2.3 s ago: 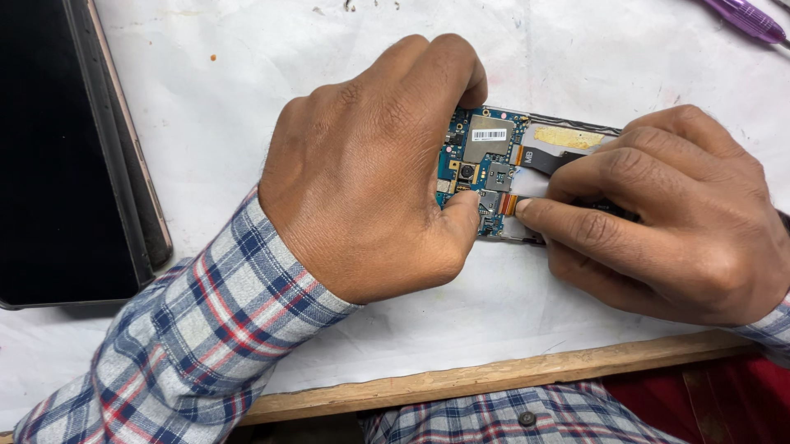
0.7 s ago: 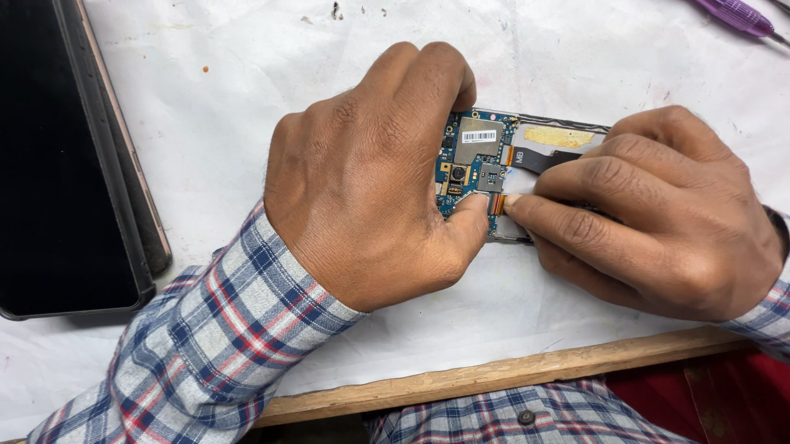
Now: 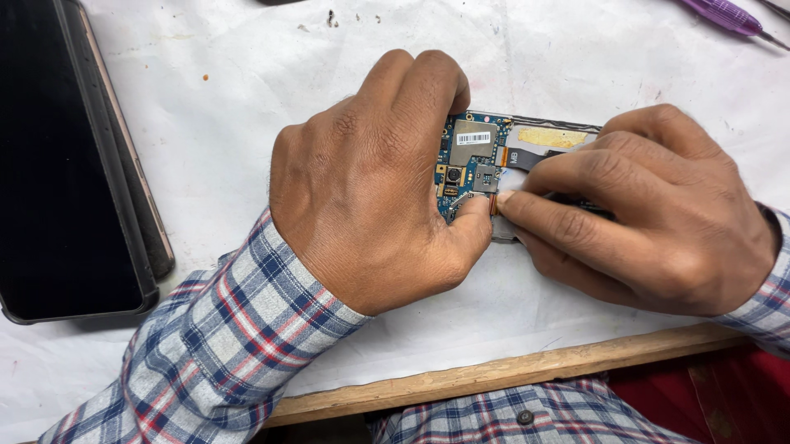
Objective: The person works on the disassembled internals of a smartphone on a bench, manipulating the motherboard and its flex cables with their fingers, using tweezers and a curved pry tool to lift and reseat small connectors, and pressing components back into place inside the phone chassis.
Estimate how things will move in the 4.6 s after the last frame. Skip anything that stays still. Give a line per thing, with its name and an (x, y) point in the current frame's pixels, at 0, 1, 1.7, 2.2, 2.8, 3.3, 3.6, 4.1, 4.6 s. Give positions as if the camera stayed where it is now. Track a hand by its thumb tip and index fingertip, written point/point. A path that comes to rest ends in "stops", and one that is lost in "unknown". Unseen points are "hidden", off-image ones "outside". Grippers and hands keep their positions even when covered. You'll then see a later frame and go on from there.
right hand: (527, 238)/(510, 202) (538, 245)/(510, 215) (524, 228)/(536, 192) (516, 226)/(531, 193) (509, 226)/(512, 192) (516, 236)/(501, 209) (526, 239)/(505, 215) (526, 233)/(499, 208) (531, 239)/(500, 212)

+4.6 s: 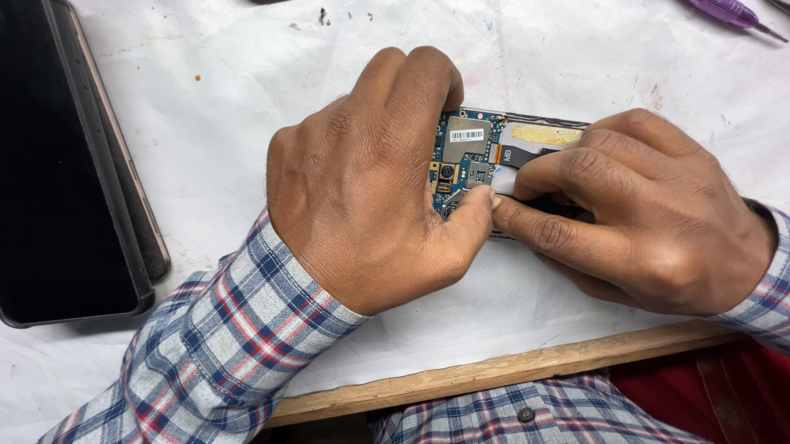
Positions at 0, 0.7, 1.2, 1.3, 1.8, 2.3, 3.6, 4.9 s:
black flex cable with orange connector: hidden hidden (489, 205) (489, 205) (497, 203) (505, 207) (523, 198) (507, 209)
left hand: (475, 185)/(445, 101) (477, 181)/(448, 97) (475, 190)/(447, 99) (478, 190)/(446, 99) (478, 185)/(446, 97) (465, 184)/(442, 98) (486, 199)/(447, 102) (457, 187)/(445, 98)
right hand: (530, 236)/(498, 209) (532, 234)/(500, 204) (532, 238)/(499, 209) (530, 236)/(498, 207) (525, 230)/(519, 196) (531, 223)/(537, 187) (533, 212)/(546, 187) (517, 229)/(521, 184)

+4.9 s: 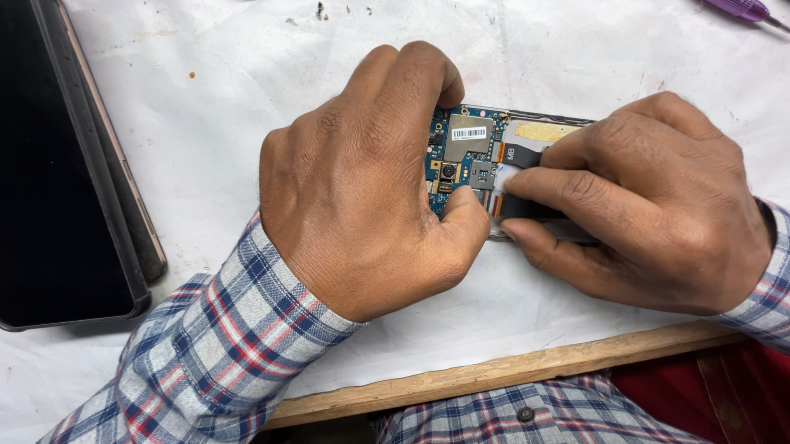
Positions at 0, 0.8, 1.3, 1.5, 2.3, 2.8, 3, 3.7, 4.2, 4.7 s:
black flex cable with orange connector: (509, 207) (505, 203) (507, 203) (507, 203) (503, 201) (508, 201) (523, 194) (501, 204) stops
left hand: (458, 186)/(445, 95) (460, 184)/(448, 97) (462, 183)/(445, 98) (462, 183)/(446, 98) (462, 187)/(446, 98) (471, 192)/(449, 92) (493, 193)/(449, 99) (470, 195)/(448, 96) stops
right hand: (518, 227)/(523, 182) (531, 231)/(528, 203) (531, 228)/(533, 202) (532, 231)/(534, 201) (524, 233)/(526, 201) (524, 232)/(531, 203) (537, 218)/(546, 190) (524, 239)/(525, 203) (522, 236)/(522, 203) (520, 235)/(518, 206)

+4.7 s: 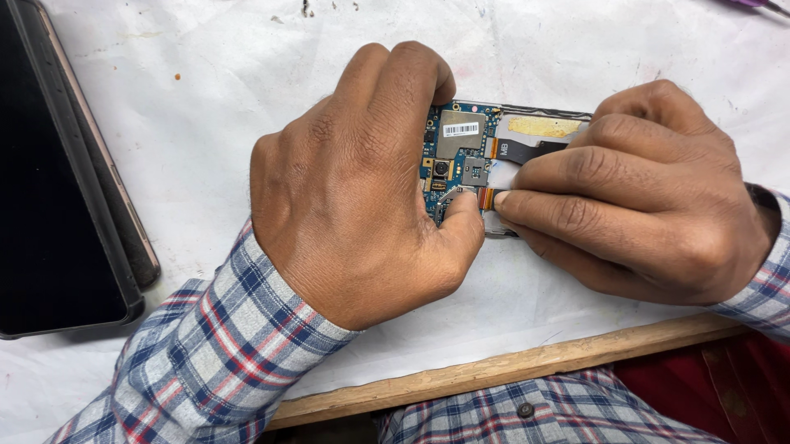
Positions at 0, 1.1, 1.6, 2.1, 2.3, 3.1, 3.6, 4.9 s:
opened smartphone chassis with blue motherboard: (507, 173) (511, 172) (512, 173) (511, 172) (511, 172) (516, 172) (526, 162) (518, 178)
black flex cable with orange connector: (492, 200) (498, 201) (500, 203) (498, 202) (498, 201) (526, 201) (548, 206) (570, 189)
left hand: (465, 193)/(437, 89) (468, 185)/(441, 76) (468, 192)/(446, 74) (466, 186)/(444, 76) (466, 185)/(448, 76) (483, 183)/(458, 116) (528, 230)/(519, 232) (459, 230)/(455, 72)
right hand: (518, 230)/(515, 201) (529, 247)/(520, 211) (539, 250)/(521, 215) (539, 250)/(521, 215) (531, 246)/(518, 213) (540, 233)/(547, 189) (566, 238)/(566, 203) (580, 204)/(576, 197)

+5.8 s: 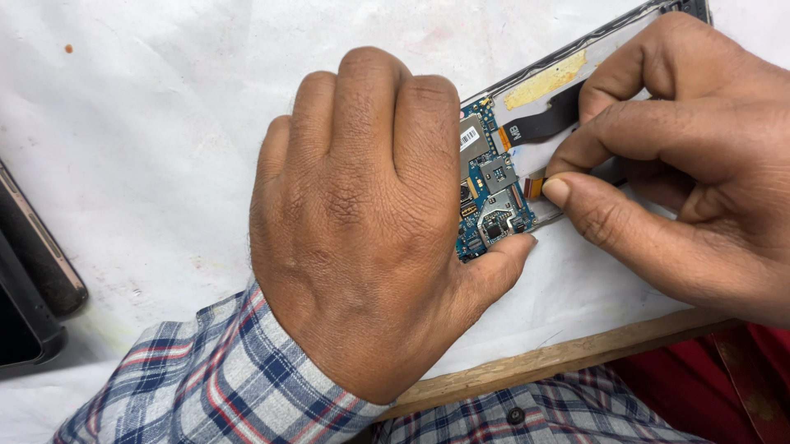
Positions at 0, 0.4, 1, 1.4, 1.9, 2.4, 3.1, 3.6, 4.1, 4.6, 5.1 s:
black flex cable with orange connector: (538, 187) (531, 190) (528, 193) (528, 191) (550, 184) (537, 199) (531, 201) (519, 203) (529, 195) (531, 191) (540, 193)
left hand: (517, 247)/(443, 114) (517, 248)/(443, 116) (523, 247)/(448, 111) (527, 245)/(453, 108) (533, 242)/(457, 108) (521, 254)/(447, 119) unknown
right hand: (564, 202)/(569, 174) (556, 208)/(564, 175) (554, 205)/(563, 174) (554, 197)/(561, 173) (578, 203)/(569, 159) (569, 213)/(559, 171) (556, 211)/(543, 172) (571, 228)/(533, 206) (588, 227)/(540, 207) (583, 231)/(545, 205) (587, 232)/(573, 202)

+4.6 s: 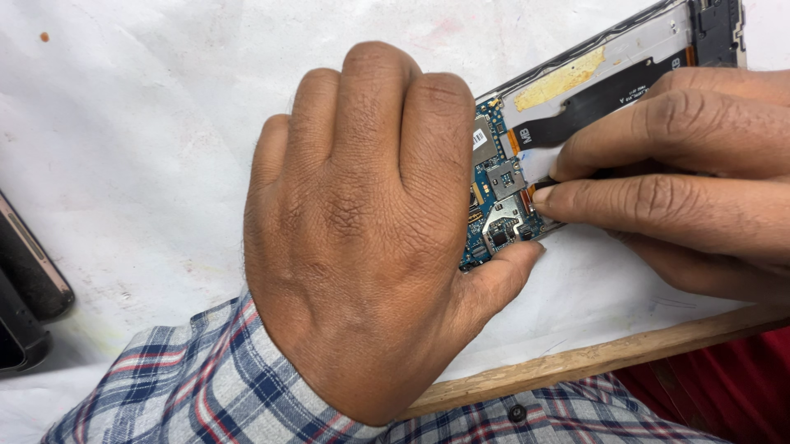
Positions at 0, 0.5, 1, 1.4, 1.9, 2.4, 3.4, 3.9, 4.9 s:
opened smartphone chassis with blue motherboard: (555, 150) (554, 148) (545, 156) (541, 157) (537, 155) stops
black flex cable with orange connector: (536, 189) (545, 191) (538, 195) (534, 195) (524, 189) (520, 187) (537, 188) (513, 186) (526, 194)
left hand: (533, 260)/(462, 112) (536, 258)/(465, 109) (536, 264)/(467, 115) (495, 230)/(463, 125) (489, 215)/(456, 103) (493, 195)/(451, 101) (499, 186)/(446, 104) (486, 186)/(446, 104) (488, 195)/(442, 109)
right hand: (588, 231)/(550, 204) (592, 232)/(579, 202) (586, 232)/(587, 209) (581, 227)/(577, 207) (582, 217)/(570, 198) (577, 214)/(564, 198) (605, 177)/(604, 138) (594, 225)/(541, 186) (565, 198)/(516, 152)

